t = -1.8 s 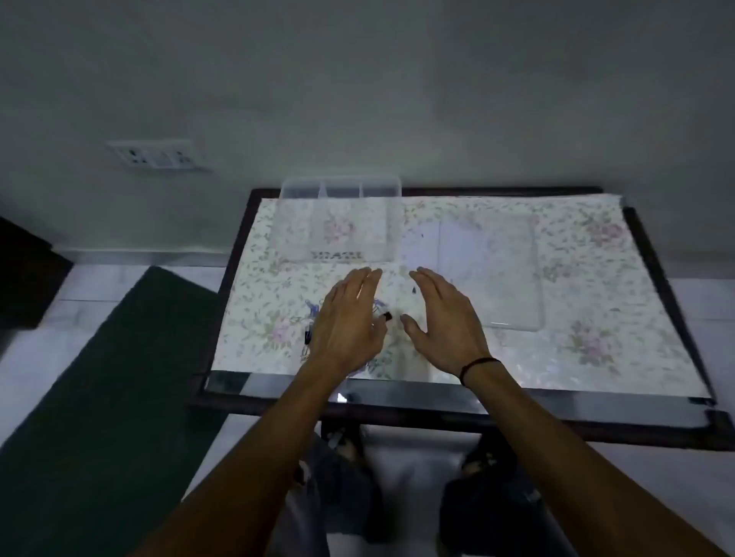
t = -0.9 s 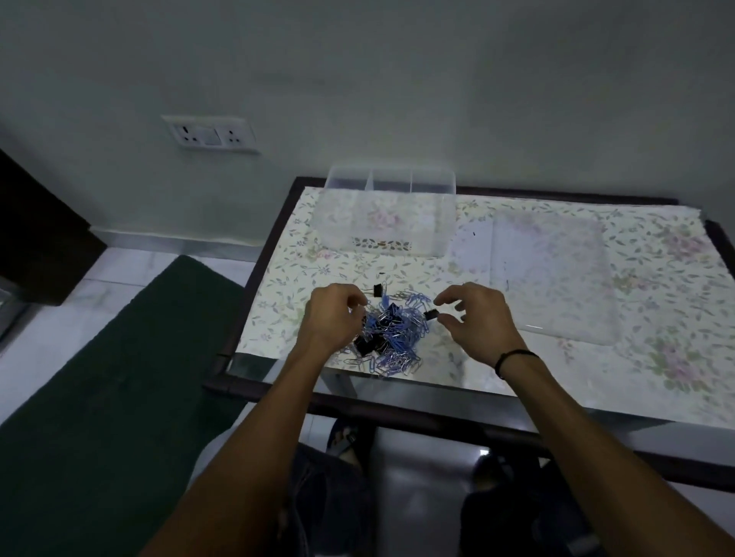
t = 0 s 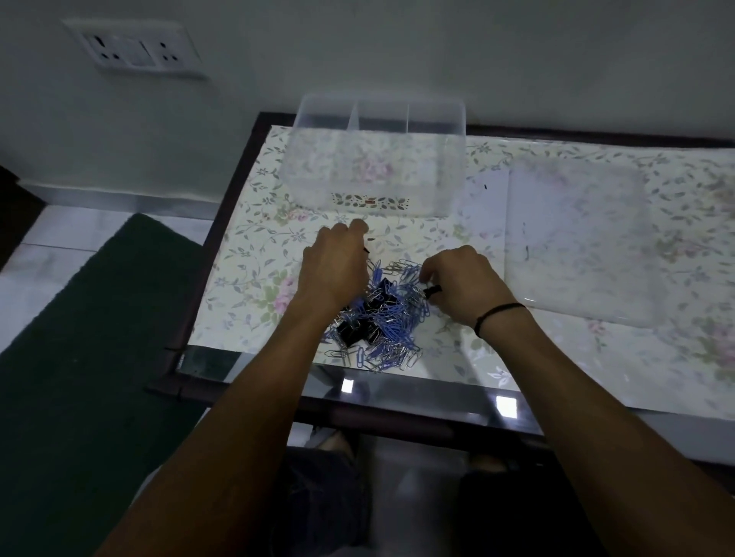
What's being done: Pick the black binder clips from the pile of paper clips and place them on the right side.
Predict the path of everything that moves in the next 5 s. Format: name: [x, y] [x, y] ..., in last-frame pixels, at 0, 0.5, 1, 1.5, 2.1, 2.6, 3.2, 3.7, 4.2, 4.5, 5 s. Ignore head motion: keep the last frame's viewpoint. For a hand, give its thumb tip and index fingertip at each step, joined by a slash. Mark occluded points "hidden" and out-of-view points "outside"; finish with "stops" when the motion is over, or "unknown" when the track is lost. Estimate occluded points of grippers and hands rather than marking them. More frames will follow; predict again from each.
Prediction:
black binder clip: [366, 249] [409, 254] [462, 328] [455, 336] [455, 336] [455, 336] hidden hidden hidden hidden hidden
black binder clip: [432, 291] [447, 292] [477, 334] [472, 333] [472, 333] [472, 333] hidden hidden hidden hidden hidden
black binder clip: hidden hidden hidden hidden hidden [348, 304] [457, 340] [459, 336] hidden hidden hidden
black binder clip: hidden hidden hidden hidden hidden [360, 291] [484, 320] [496, 328] hidden hidden hidden
black binder clip: hidden hidden hidden hidden hidden hidden hidden hidden hidden [341, 304] [373, 296]
left hand: [359, 256]/[361, 229] [413, 255]/[414, 247] [480, 312]/[461, 303] [361, 307]/[356, 297] [354, 339]/[342, 312] [340, 306]/[341, 293] [466, 330]/[448, 324] [464, 323]/[464, 301] [362, 289]/[360, 282] [333, 304]/[323, 287] [325, 316]/[318, 301]
right hand: [433, 292]/[422, 281] [450, 299]/[439, 291] [484, 336]/[476, 321] [404, 327]/[406, 317] [361, 321]/[366, 312] [363, 291]/[373, 288] [486, 325]/[490, 317] [496, 301]/[491, 293] [398, 286]/[386, 279] [339, 336]/[344, 302] [381, 309]/[357, 299]

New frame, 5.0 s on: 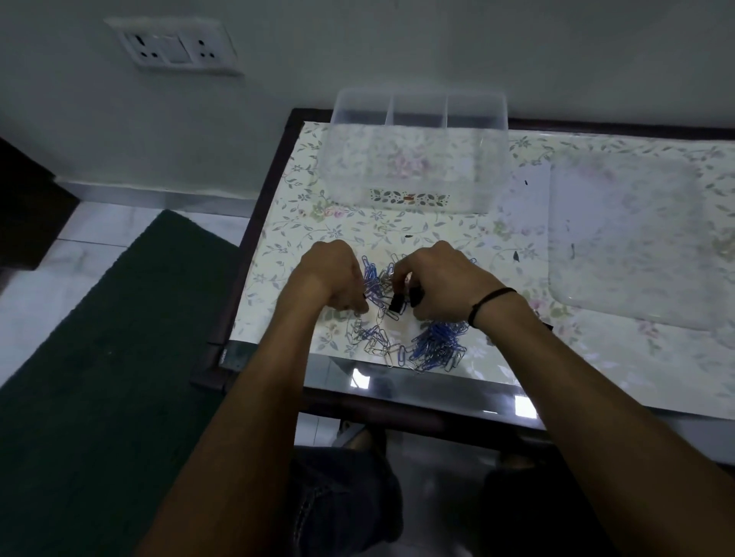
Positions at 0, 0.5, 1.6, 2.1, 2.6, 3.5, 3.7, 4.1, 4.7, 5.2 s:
black binder clip: hidden hidden [484, 276] [534, 336] hidden hidden hidden hidden hidden hidden
black binder clip: [416, 294] [432, 261] [537, 303] [553, 327] hidden hidden hidden hidden hidden hidden
black binder clip: hidden hidden hidden hidden hidden [436, 301] [437, 302] [455, 257] [494, 229] [484, 219]
black binder clip: hidden hidden hidden hidden hidden [408, 296] [396, 267] [414, 243] [439, 254] hidden
left hand: [368, 314]/[359, 298] [377, 287]/[363, 280] [495, 298]/[488, 272] [533, 329]/[533, 301] [409, 298]/[414, 287] [400, 298]/[413, 289] [394, 269]/[405, 268] [411, 248]/[423, 242] [442, 263]/[457, 261] [461, 255]/[458, 256]
right hand: [424, 307]/[399, 297] [419, 271]/[421, 266] [542, 315]/[533, 309] [572, 327]/[560, 316] [474, 298]/[463, 291] [432, 318]/[435, 294] [436, 314]/[434, 297] [451, 272]/[457, 261] [486, 247]/[495, 233] [474, 237]/[483, 224]

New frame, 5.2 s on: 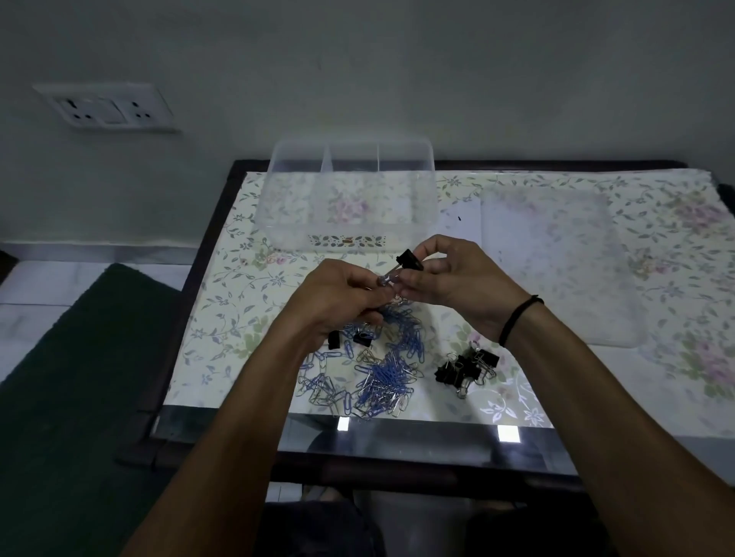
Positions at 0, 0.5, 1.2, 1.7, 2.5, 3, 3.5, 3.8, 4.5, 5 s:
black binder clip: [409, 261] [409, 288] [512, 350] [492, 408] stops
black binder clip: [334, 340] [334, 340] [334, 340] [334, 340] hidden hidden hidden hidden [317, 278] [442, 320]
black binder clip: [363, 339] [363, 339] [363, 339] [363, 339] [358, 330] [362, 330] [369, 312] [373, 302] [362, 284] [474, 316]
left hand: [394, 296]/[391, 297] [362, 323]/[351, 322] [476, 367]/[489, 351] [345, 296]/[355, 289] [345, 348]/[334, 332] [329, 357]/[326, 330] [318, 352]/[320, 339] [308, 326]/[325, 313] [321, 281]/[325, 274] [446, 335]/[449, 319]
right hand: [402, 279]/[410, 265] [404, 307]/[414, 297] [526, 367]/[517, 356] [443, 319]/[434, 311] [353, 338]/[356, 321] [365, 334]/[366, 322] [373, 331]/[376, 320] [371, 317]/[359, 298] [371, 286]/[358, 285] [489, 327]/[483, 331]

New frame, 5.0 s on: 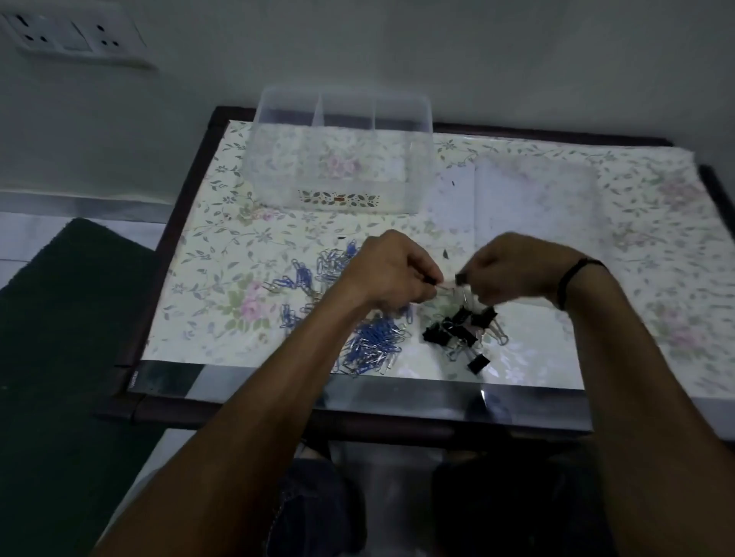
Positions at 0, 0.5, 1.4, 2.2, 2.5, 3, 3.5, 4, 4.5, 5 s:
black binder clip: [462, 278] [479, 318] hidden hidden hidden hidden hidden hidden hidden hidden
black binder clip: [362, 261] [366, 260] [363, 259] [354, 242] [354, 241] [359, 241] [364, 241] [374, 238] [371, 221] [377, 243]
black binder clip: hidden hidden [349, 264] [338, 234] [341, 235] [330, 228] [337, 240] [329, 233] [329, 230] [319, 233]
left hand: [434, 294]/[438, 279] [451, 298]/[452, 287] [337, 262]/[343, 251] [336, 243]/[341, 241] [340, 231]/[339, 226] [352, 237]/[351, 232] [334, 241]/[336, 236] [329, 228]/[330, 225] [331, 240]/[330, 222] [322, 242]/[324, 228]
right hand: [475, 288]/[469, 293] [476, 300]/[484, 309] [362, 270]/[357, 262] [345, 260]/[352, 241] [347, 259]/[350, 239] [330, 256]/[341, 239] [369, 226]/[348, 234] [362, 222]/[352, 221] [340, 221]/[340, 238] [356, 246]/[359, 250]

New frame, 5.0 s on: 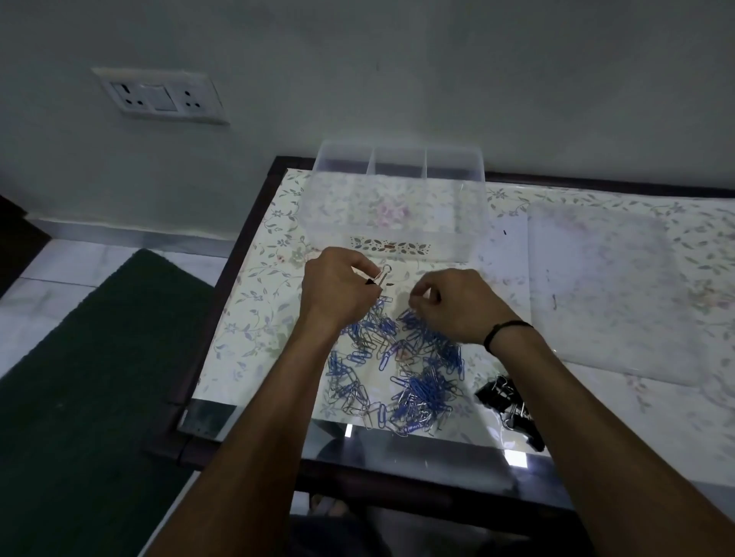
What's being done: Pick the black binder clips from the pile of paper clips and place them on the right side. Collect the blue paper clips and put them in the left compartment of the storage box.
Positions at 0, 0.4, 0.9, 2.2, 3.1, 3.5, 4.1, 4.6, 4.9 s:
clear plastic storage box: [394, 202] [394, 202] [394, 202] [394, 202] [396, 201] [396, 214] [409, 221] stops
black binder clip: [434, 295] [506, 319] [543, 392] hidden hidden hidden hidden hidden hidden
black binder clip: [374, 281] [473, 334] [532, 377] hidden hidden hidden hidden hidden hidden
bunch of blue paper clips: [418, 385] [418, 385] [418, 385] [402, 332] [406, 331] [406, 335] [403, 336] [412, 328] [408, 326]
left hand: [377, 290]/[379, 276] [470, 338]/[477, 326] [525, 377]/[530, 367] [379, 334]/[378, 284] [390, 252]/[392, 210] [390, 269]/[395, 250] [383, 311]/[376, 276] [402, 339]/[404, 313] [400, 340]/[405, 323]
right hand: [411, 295]/[412, 299] [507, 325]/[493, 313] [559, 390]/[555, 381] [400, 378]/[420, 292] [404, 371]/[422, 292] [404, 378]/[426, 312] [412, 386]/[435, 297] [405, 353]/[414, 310] [405, 346]/[409, 327]

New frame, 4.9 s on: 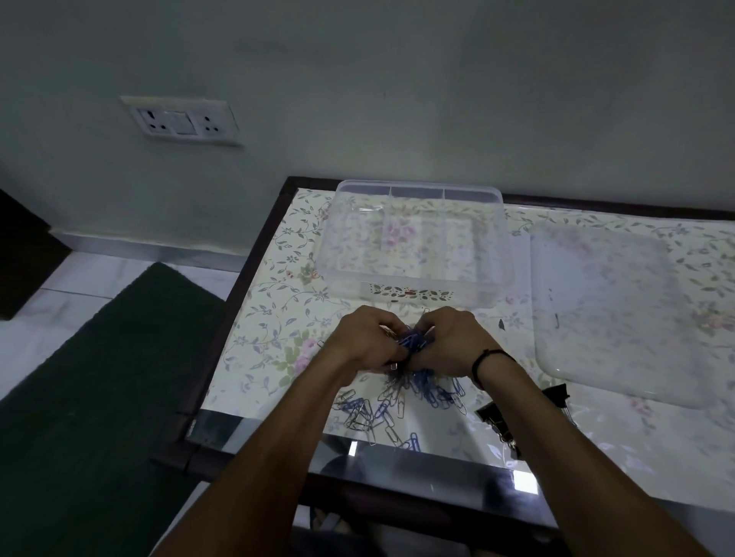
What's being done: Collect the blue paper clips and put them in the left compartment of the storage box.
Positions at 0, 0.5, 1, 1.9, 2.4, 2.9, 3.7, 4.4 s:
bunch of blue paper clips: [412, 343] [410, 291] [414, 260] stops
bunch of blue paper clips: [400, 402] [400, 402] [400, 402] [400, 402] [426, 404] [441, 402] [410, 401] [407, 409]
left hand: [404, 357]/[409, 341] [403, 295]/[404, 278] [414, 245]/[412, 241] [364, 326]/[381, 298] [407, 357]/[419, 329] [342, 353]/[358, 320] [340, 369]/[345, 337] [382, 362]/[396, 328]
right hand: [408, 363]/[413, 344] [406, 303]/[414, 289] [412, 247]/[415, 247] [446, 342]/[443, 317] [441, 337]/[438, 342] [430, 345]/[418, 326] [420, 399]/[430, 344] [452, 353]/[427, 328]

